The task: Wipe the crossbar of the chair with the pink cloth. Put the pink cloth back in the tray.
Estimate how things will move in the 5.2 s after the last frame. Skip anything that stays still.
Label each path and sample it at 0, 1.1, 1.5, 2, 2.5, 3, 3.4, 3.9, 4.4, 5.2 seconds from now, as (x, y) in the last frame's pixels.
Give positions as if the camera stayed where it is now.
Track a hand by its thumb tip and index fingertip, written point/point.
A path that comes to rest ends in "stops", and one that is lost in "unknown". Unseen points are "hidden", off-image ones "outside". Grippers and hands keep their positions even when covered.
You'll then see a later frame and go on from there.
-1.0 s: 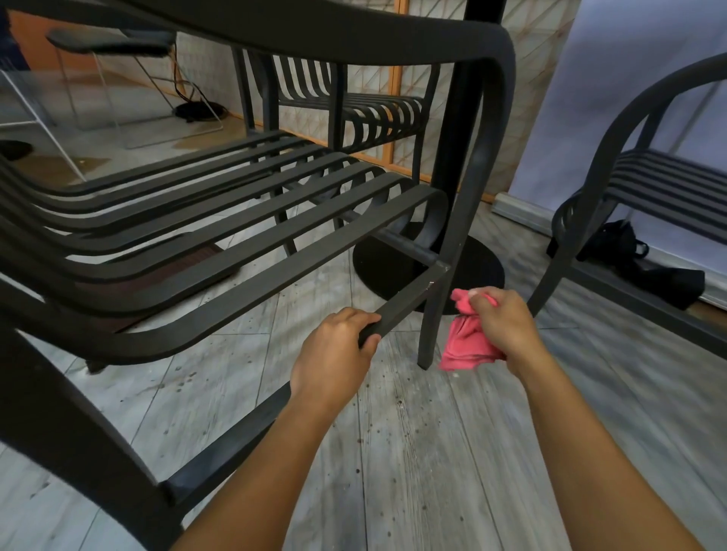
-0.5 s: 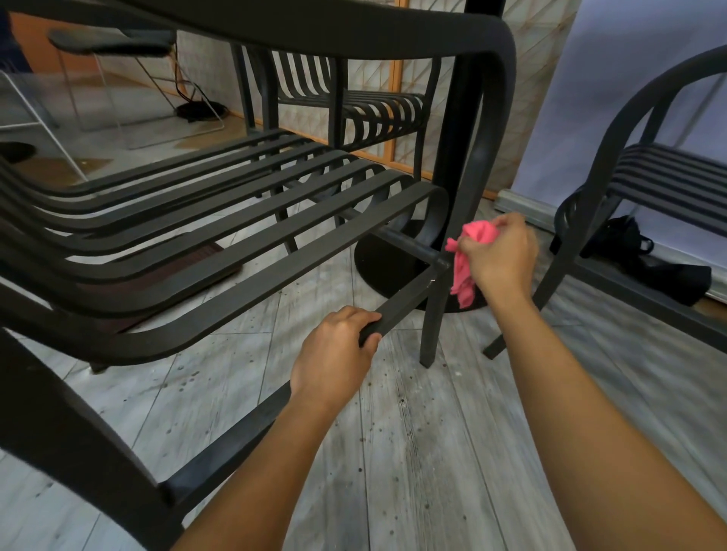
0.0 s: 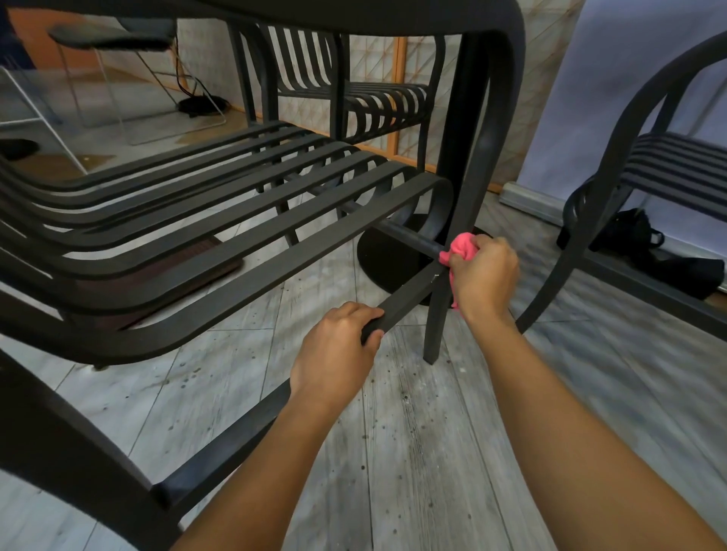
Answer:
pink cloth: (460, 256) (446, 263) (429, 257) (428, 258) (418, 308) (466, 286) (428, 288) (407, 316) (384, 372) hidden
left hand: (381, 324)/(382, 298) (381, 323)/(382, 297) (381, 323)/(381, 297) (381, 323)/(381, 298) (381, 325)/(381, 298) (381, 324)/(380, 299) (380, 325)/(377, 297) (380, 334)/(380, 307) (358, 415)/(360, 369) unknown
right hand: (453, 248)/(473, 237) (454, 231)/(439, 209) (429, 259)/(436, 241) (427, 269)/(436, 239) (427, 283)/(411, 274) (485, 267)/(463, 237) (438, 277)/(416, 255) (413, 307)/(393, 281) (383, 377)/(377, 326) unknown

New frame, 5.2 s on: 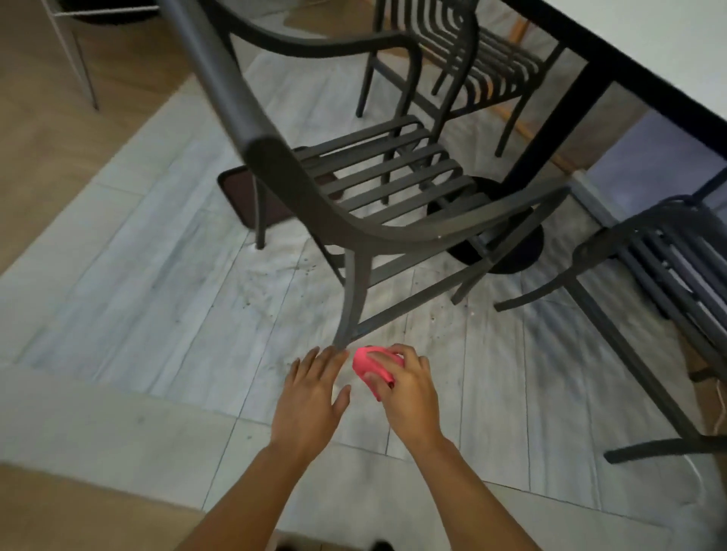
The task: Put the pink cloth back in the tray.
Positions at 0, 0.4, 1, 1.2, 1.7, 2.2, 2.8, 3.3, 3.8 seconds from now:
pink cloth: (374, 366) (238, 354) (89, 227) (70, 171) (49, 68) (90, 8) (203, 39) (269, 152) (270, 179)
left hand: (348, 386)/(344, 354) (217, 344)/(210, 302) (17, 219)/(24, 181) (17, 165)/(29, 135) outside/(20, 23) outside (180, 28)/(200, 20) (254, 144)/(266, 137) (260, 171)/(272, 164)
right hand: (366, 370)/(371, 346) (239, 358)/(245, 306) (87, 226)/(101, 205) (66, 170)/(79, 155) (45, 64)/(70, 59) (86, 5)/(108, 6) (201, 38)/(216, 38) (267, 151)/(277, 152) (260, 176)/(278, 175)

